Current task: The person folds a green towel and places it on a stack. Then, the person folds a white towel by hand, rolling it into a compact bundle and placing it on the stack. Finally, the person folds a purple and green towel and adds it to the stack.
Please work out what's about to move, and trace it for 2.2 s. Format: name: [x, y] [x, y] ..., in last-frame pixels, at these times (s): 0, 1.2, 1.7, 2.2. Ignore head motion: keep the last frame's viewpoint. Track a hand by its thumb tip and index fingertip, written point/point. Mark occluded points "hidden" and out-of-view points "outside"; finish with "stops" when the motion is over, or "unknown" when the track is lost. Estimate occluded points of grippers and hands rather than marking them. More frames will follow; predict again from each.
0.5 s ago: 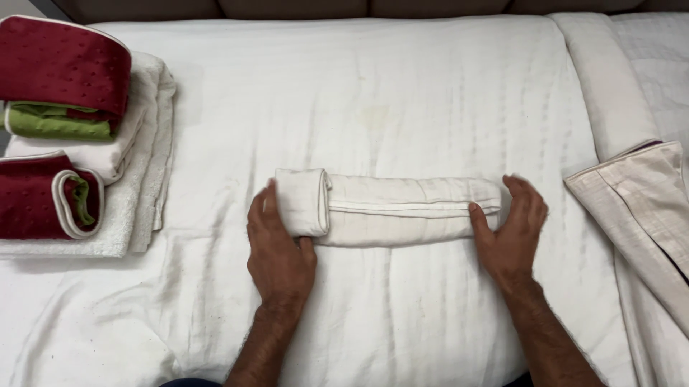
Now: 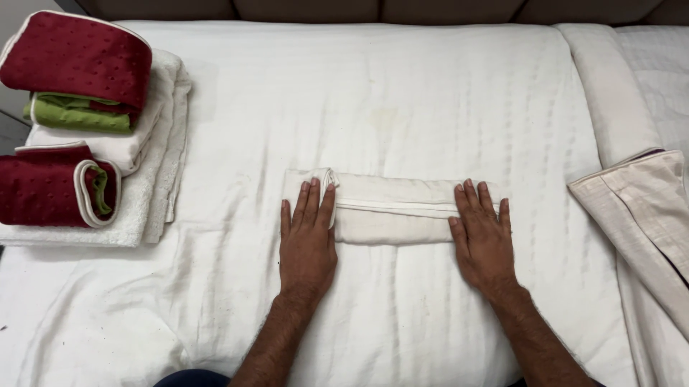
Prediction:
white folded towel: [394, 209] [372, 208] [372, 187] [374, 132]
left hand: [327, 224]/[329, 185] [247, 201]/[248, 164] [247, 128]/[244, 125] [255, 76]/[255, 74]
right hand: [453, 218]/[460, 187] [486, 223]/[481, 185] [499, 153]/[500, 154] [492, 84]/[503, 98]

